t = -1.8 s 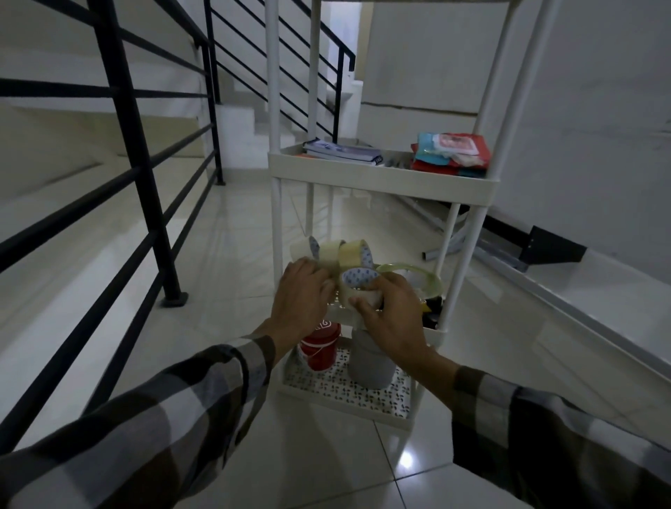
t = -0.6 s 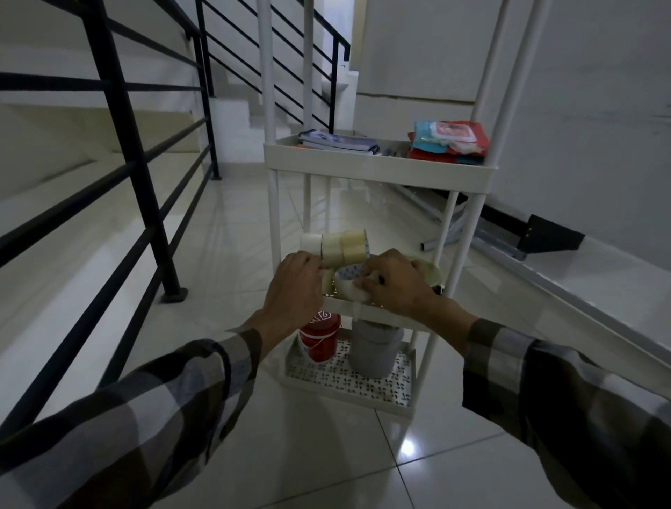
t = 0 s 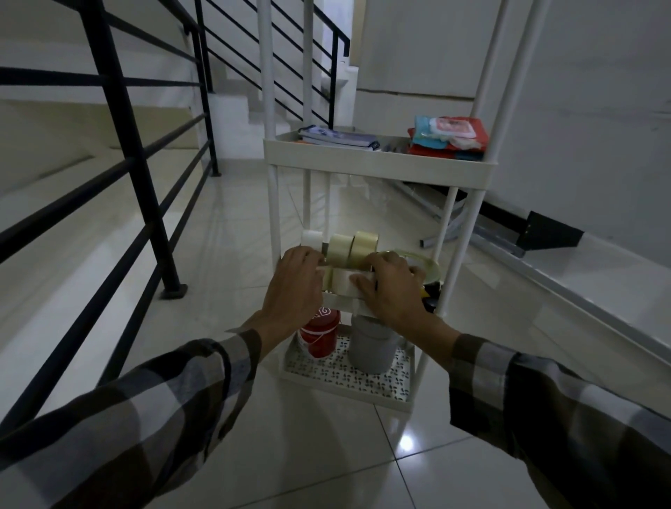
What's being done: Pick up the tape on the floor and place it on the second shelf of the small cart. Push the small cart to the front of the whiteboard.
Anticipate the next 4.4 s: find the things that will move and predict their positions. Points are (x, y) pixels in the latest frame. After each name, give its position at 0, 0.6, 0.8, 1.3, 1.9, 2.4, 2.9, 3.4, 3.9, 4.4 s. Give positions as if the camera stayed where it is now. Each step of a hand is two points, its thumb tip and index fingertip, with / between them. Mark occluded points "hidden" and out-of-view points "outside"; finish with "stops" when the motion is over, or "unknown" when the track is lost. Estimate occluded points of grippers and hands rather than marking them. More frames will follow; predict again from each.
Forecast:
small white tiered cart: (372, 185) (372, 185) (372, 185) (372, 185) (372, 185) (372, 185) (372, 185) (372, 185) (393, 185) (391, 197)
left hand: (316, 273)/(322, 261) (315, 293)/(321, 262) (316, 295)/(320, 261) (325, 315)/(321, 275) (340, 264)/(338, 218) outside unknown
right hand: (352, 276)/(363, 268) (350, 288)/(365, 266) (354, 299)/(367, 271) (359, 318)/(368, 277) (378, 283)/(383, 239) outside unknown

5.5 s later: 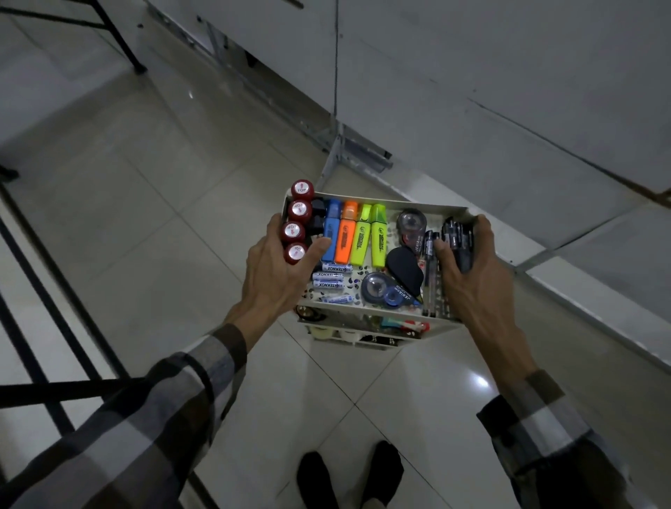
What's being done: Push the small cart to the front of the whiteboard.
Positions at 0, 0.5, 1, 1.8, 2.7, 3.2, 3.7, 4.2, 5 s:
small white tiered cart: (375, 283) (404, 271) (401, 257) (415, 237) (444, 214) (463, 196) (472, 186) (475, 180) (483, 178)
left hand: (326, 235)/(296, 216) (399, 198)/(367, 175) (384, 162)/(369, 140) (395, 131)/(383, 120) (455, 98)/(432, 100) (486, 77)/(461, 83) (506, 59)/(477, 75) (511, 49)/(481, 66) (533, 45)/(505, 45)
right hand: (443, 240)/(477, 215) (505, 238)/(544, 223) (476, 216)/(536, 209) (472, 189)/(533, 177) (512, 155)/(575, 146) (555, 119)/(601, 127) (567, 106)/(613, 118) (560, 106)/(613, 114) (590, 91)/(645, 100)

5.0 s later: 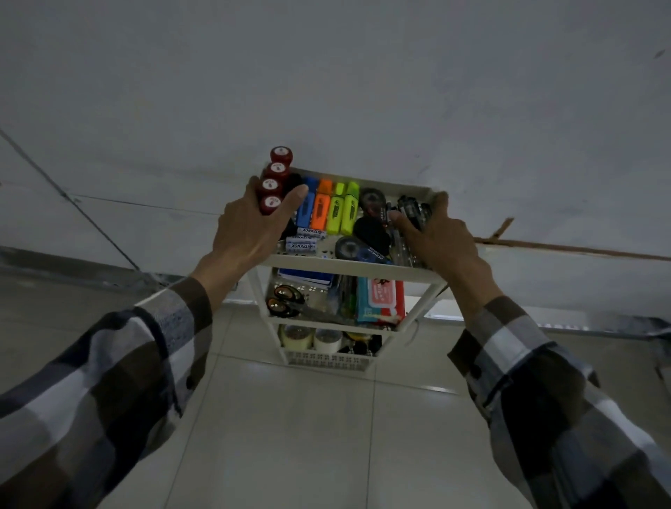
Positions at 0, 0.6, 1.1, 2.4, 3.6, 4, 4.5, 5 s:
small white tiered cart: (338, 278) (337, 273) (329, 289) (332, 309) (338, 277) (340, 264) (332, 299) (332, 299)
left hand: (301, 189)/(273, 182) (286, 184)/(259, 184) (244, 275)/(261, 281) (272, 332)/(280, 337) (288, 350)/(286, 348) (290, 350)/(284, 346) (300, 360)/(284, 341) (301, 369)/(287, 341)
right hand: (390, 208)/(440, 189) (423, 193)/(458, 191) (393, 305)/(403, 308) (381, 344)/(374, 345) (365, 358)/(368, 358) (365, 358)/(367, 358) (354, 358)/(380, 346) (346, 367)/(370, 349)

